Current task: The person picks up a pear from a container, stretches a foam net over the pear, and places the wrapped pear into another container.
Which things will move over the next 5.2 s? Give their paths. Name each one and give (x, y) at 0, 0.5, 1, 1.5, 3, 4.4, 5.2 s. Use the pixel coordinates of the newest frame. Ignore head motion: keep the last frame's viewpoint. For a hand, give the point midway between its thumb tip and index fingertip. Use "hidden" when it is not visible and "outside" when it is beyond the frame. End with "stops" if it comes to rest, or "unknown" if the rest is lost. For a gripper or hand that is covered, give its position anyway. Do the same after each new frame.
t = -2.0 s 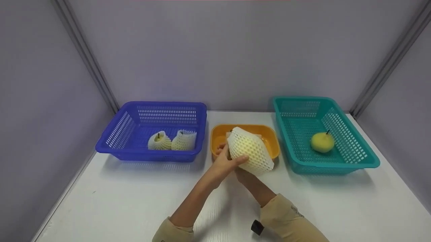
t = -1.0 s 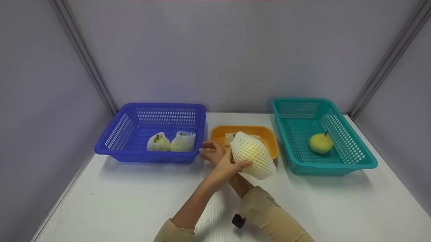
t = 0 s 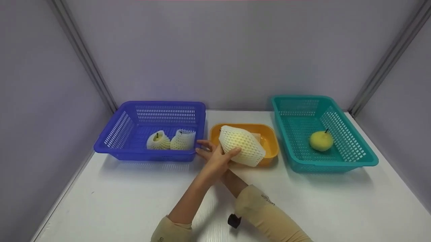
pear wrapped in white foam net: (241, 145) (217, 135) (204, 131) (170, 122) (135, 128) (137, 136) (134, 140)
left hand: (234, 142) (212, 132) (199, 127) (165, 119) (130, 129) (132, 135) (126, 126)

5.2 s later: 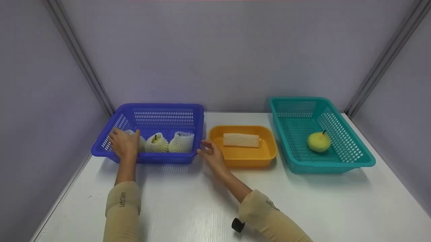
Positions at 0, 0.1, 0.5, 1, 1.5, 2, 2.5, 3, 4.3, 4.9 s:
left hand: (124, 128) (124, 126) (143, 120) (200, 127) (247, 144) (275, 151) (294, 158) stops
right hand: (199, 146) (202, 146) (220, 144) (255, 138) (289, 135) (305, 136) (314, 137) (316, 136) stops

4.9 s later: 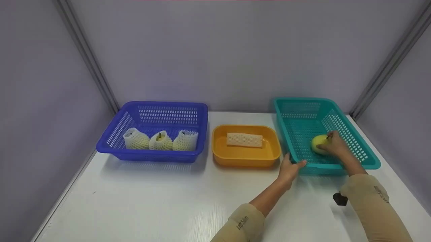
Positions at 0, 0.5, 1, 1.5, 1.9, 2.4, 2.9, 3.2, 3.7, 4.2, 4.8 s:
yellow pear: (322, 145) (322, 144) (322, 144) (322, 144) (323, 144) (322, 140) (318, 140) (311, 141) (289, 150) (271, 161) (259, 171)
right hand: (322, 139) (320, 141) (319, 141) (320, 140) (321, 140) (321, 137) (316, 137) (310, 138) (286, 149) (267, 161) (256, 171)

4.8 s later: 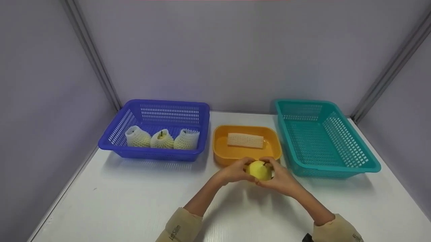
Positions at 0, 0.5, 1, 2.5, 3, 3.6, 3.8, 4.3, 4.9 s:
yellow pear: (259, 171) (254, 175) (251, 177) (248, 179) stops
left hand: (256, 171) (252, 174) (248, 178) (246, 183) (245, 182) (242, 166) (243, 172) (243, 178) (230, 157)
right hand: (256, 171) (250, 174) (247, 177) (244, 180) (244, 180) (246, 177) (246, 177) (247, 178) (251, 173)

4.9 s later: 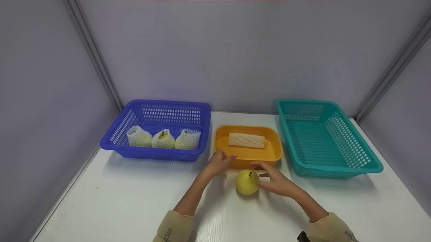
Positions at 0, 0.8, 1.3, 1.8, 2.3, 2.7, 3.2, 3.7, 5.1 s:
left hand: (231, 157) (217, 151) (219, 152) (221, 150) (220, 151) stops
right hand: (252, 173) (255, 155) (252, 143) (252, 140) (252, 140) (249, 142) (252, 144) (255, 143) (254, 139)

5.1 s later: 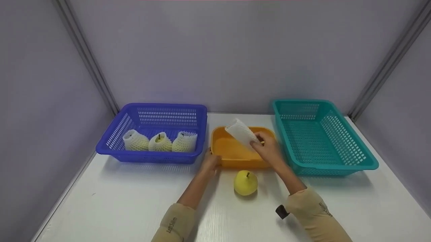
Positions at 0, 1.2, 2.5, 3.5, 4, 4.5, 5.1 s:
white foam net sleeve: (243, 134) (246, 142) (249, 140) (255, 144) (243, 144) (241, 150) (244, 160)
left hand: (216, 153) (224, 154) (242, 154) (236, 141) (238, 142) (238, 148) (235, 157)
right hand: (250, 140) (252, 147) (250, 147) (250, 150) (256, 149) (254, 150) (256, 154)

